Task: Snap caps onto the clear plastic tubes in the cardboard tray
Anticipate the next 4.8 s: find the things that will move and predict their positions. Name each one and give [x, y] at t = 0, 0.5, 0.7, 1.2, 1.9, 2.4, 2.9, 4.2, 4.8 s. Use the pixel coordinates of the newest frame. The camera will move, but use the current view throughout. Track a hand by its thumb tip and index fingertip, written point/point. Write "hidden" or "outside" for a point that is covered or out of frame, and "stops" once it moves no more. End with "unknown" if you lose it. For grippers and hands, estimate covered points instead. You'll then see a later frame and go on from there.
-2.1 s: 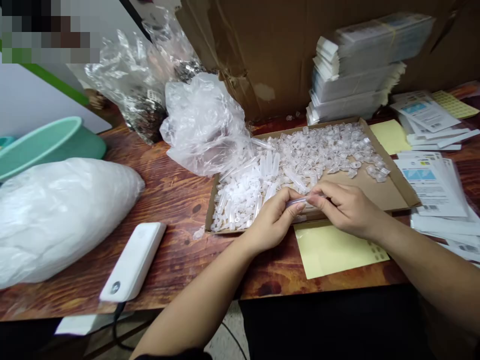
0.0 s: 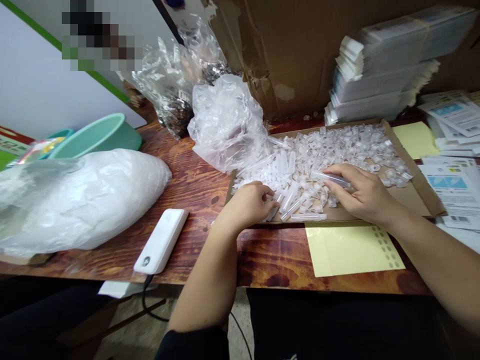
clear plastic tube: [330, 179] [327, 183] [326, 182] [325, 185] [321, 190] [325, 189] [315, 196] [312, 192] [311, 206]
left hand: [273, 202]/[272, 198] [271, 202]/[283, 202] [276, 204]/[282, 205] [267, 203]/[274, 200] [302, 193]/[301, 192] [308, 193]/[299, 189] [308, 191]/[294, 199] [317, 203]/[302, 197] [316, 212]/[307, 203]
right hand: [329, 182]/[321, 177] [326, 186]/[317, 182] [326, 186]/[316, 181] [328, 193]/[315, 185] [327, 195]/[314, 191] [325, 192]/[319, 192] [322, 195]/[319, 200] [326, 185]/[327, 178] [317, 200]/[325, 207]

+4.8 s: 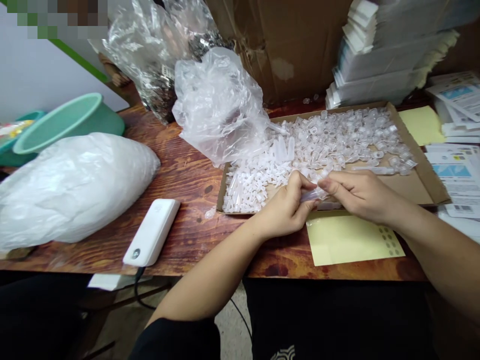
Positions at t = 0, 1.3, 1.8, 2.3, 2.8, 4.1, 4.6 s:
clear plastic tube: [313, 194] [375, 195] stops
clear plastic tube: hidden hidden hidden [324, 171] [322, 177] [299, 178] [307, 182]
left hand: [317, 201]/[308, 192] [272, 183]/[276, 183] [274, 182]/[281, 179] [297, 172]/[291, 162] [296, 167]/[290, 172] [315, 182]/[296, 176] [318, 191]/[296, 182]
right hand: [319, 188]/[327, 196] [370, 171]/[389, 170] [310, 176]/[302, 184] [311, 176]/[315, 168] [313, 184]/[321, 180] [346, 152]/[340, 142] [317, 180]/[317, 171]

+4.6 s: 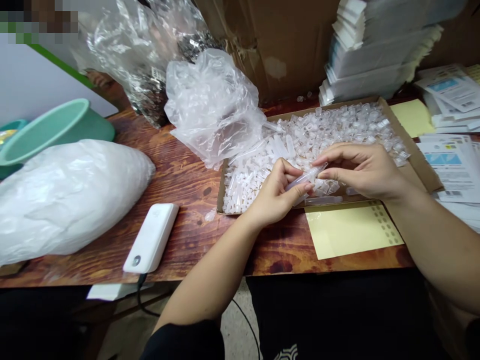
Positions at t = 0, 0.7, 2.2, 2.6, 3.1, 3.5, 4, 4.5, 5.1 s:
clear plastic tube: hidden hidden hidden hidden hidden hidden [305, 150] [325, 150] [325, 174]
pile of printed packaging sleeves: [451, 170] [451, 170] [451, 170] [451, 170] [474, 171] [454, 163] stops
left hand: [318, 185]/[295, 178] [318, 194]/[299, 180] [279, 172]/[278, 173] [284, 168]/[279, 170] [285, 164]/[279, 163] [282, 171]/[281, 167] [279, 166]/[283, 163] [296, 167]/[297, 160] [302, 170]/[301, 174]
right hand: [316, 174]/[315, 166] [307, 178]/[320, 187] outside [469, 243]/outside [436, 215]/[459, 174] [409, 179]/[405, 150] [310, 152]/[301, 153] [318, 152]/[320, 147] [327, 176]/[334, 175]

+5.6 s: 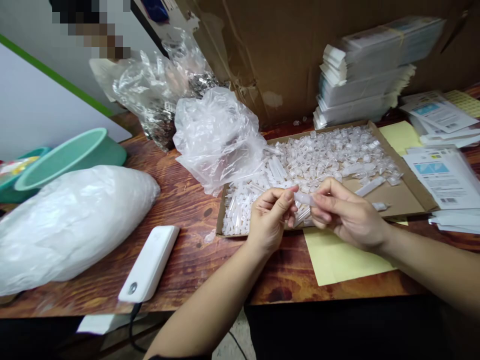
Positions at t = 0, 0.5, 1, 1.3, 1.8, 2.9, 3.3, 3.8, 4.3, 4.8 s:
clear plastic tube: [305, 199] [278, 182] [298, 190] [302, 192] [305, 200] [302, 203] [325, 166] [345, 165] [364, 164] [381, 163]
clear plastic tube: hidden hidden hidden hidden hidden hidden hidden hidden [280, 157] [305, 188]
left hand: [297, 192]/[296, 196] [287, 182]/[289, 182] [297, 194]/[291, 194] [299, 196]/[289, 198] [304, 202]/[295, 200] unknown
right hand: [312, 197]/[322, 205] [334, 175]/[334, 180] [329, 177]/[328, 171] [319, 188]/[318, 185] [311, 189]/[319, 201] [308, 197]/[318, 205] [341, 155]/[352, 177] [347, 149]/[360, 159] [282, 170]/[280, 160] [307, 193]/[300, 188]

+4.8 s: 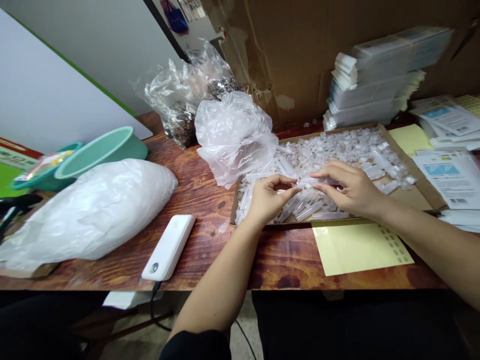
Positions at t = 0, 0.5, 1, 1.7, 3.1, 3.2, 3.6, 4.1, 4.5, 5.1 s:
clear plastic tube: [315, 182] [319, 184] [315, 185] [308, 185] [315, 196] [315, 196] [315, 198] [314, 198] [313, 200] [326, 172]
left hand: [300, 188]/[295, 184] [307, 180]/[298, 180] [307, 180]/[296, 187] [307, 178]/[307, 178] [319, 198]/[306, 198] [319, 197]/[308, 199] [319, 198]/[307, 201] [324, 200]/[310, 201] [324, 200]/[309, 197] [300, 191]/[294, 186]
right hand: [317, 185]/[311, 180] [320, 190]/[315, 185] [320, 192]/[317, 186] [309, 196]/[303, 187] [325, 196]/[329, 192] [327, 197]/[327, 193] [324, 192]/[325, 197] [323, 193]/[327, 200] [322, 196]/[326, 203] [345, 163]/[356, 183]

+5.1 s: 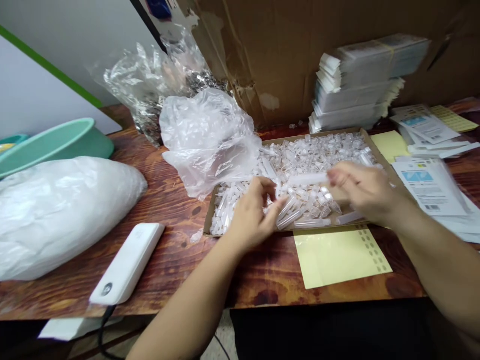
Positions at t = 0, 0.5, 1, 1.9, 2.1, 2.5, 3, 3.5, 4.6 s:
clear plastic tube: [307, 180] [341, 175] [372, 170] [372, 170] [372, 170] [372, 170] [372, 170] hidden hidden
clear plastic tube: hidden hidden hidden [288, 193] [285, 194] [281, 199] [285, 197] [292, 188] [289, 206]
left hand: [281, 199]/[274, 194] [253, 199]/[261, 200] [257, 195]/[260, 194] [278, 187]/[271, 185] [276, 187]/[271, 187] [277, 186]/[274, 194] [284, 187]/[280, 196] [294, 192]/[290, 185] [302, 210]/[292, 208]
right hand: [327, 173]/[338, 192] [332, 162]/[350, 172] [266, 170]/[268, 165] [295, 202]/[291, 198] [294, 202]/[290, 200] [291, 211]/[289, 214] [286, 210]/[283, 206] [331, 178]/[313, 180] [299, 195]/[301, 195]

